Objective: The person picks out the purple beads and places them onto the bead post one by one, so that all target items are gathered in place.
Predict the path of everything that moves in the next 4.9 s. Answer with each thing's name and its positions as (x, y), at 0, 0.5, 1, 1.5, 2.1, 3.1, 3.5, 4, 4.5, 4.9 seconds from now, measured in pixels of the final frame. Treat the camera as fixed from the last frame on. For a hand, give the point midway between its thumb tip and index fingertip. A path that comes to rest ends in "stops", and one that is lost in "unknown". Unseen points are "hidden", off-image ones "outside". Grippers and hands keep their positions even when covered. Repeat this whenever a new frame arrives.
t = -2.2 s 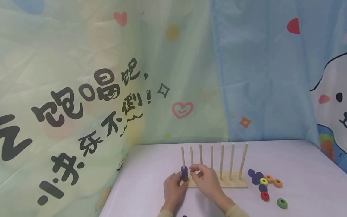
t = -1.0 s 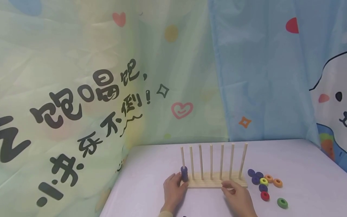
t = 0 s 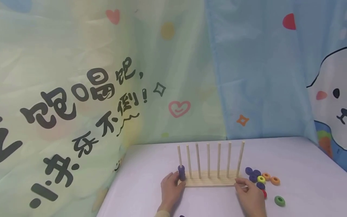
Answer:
purple wooden bead: (261, 186) (261, 186) (261, 186) (260, 185) (258, 186) (246, 180) (240, 179) (230, 185) (220, 188) (214, 190)
right hand: (238, 180) (251, 177) (262, 180) (262, 183) (260, 183) (248, 177) (242, 176) (231, 181) (221, 184) (216, 188)

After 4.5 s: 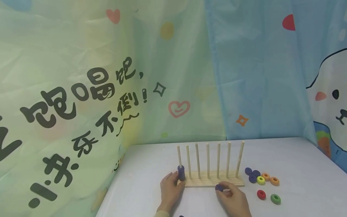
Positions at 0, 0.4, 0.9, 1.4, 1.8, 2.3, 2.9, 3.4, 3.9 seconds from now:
purple wooden bead: (220, 188) (214, 190) (212, 191) (206, 184) (203, 177) (199, 169) (193, 158) (189, 150) (187, 143)
right hand: (221, 184) (216, 188) (212, 188) (207, 181) (203, 174) (199, 166) (193, 157) (190, 148) (189, 142)

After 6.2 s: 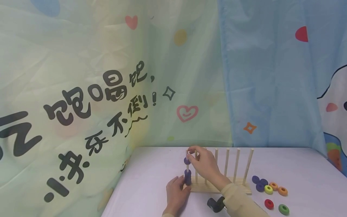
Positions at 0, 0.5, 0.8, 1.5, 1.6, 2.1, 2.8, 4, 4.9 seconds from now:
purple wooden bead: (187, 161) (187, 169) stops
right hand: (191, 152) (196, 149) (204, 155) (217, 178) (219, 180) (231, 183) (248, 182) (261, 183) (259, 187)

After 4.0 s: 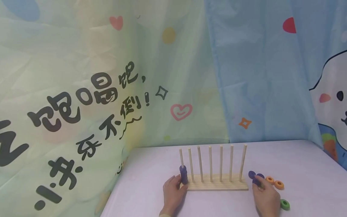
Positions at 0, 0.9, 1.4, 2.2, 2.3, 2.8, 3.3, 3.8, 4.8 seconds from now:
purple wooden bead: (256, 182) (254, 186) (253, 186) (242, 184) (240, 184) (233, 185) (226, 187) (220, 189) (217, 190)
right hand: (257, 178) (256, 182) (253, 181) (242, 181) (241, 181) (234, 182) (227, 184) (221, 187) (219, 188)

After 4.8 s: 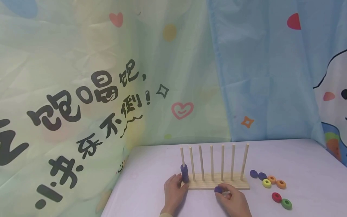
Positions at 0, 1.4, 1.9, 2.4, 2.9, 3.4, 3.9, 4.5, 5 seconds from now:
purple wooden bead: (218, 190) (213, 182) (208, 171) (203, 159) (196, 152) (193, 141) (190, 140) (185, 143) (183, 144)
right hand: (220, 187) (213, 178) (208, 169) (203, 157) (197, 151) (194, 141) (191, 139) (187, 142) (185, 143)

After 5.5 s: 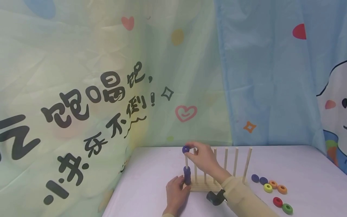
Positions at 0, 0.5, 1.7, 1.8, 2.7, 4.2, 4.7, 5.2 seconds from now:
purple wooden bead: (186, 149) (187, 165) stops
right hand: (189, 148) (190, 150) (208, 165) (209, 168) (232, 176) (259, 176) (257, 171) (257, 174)

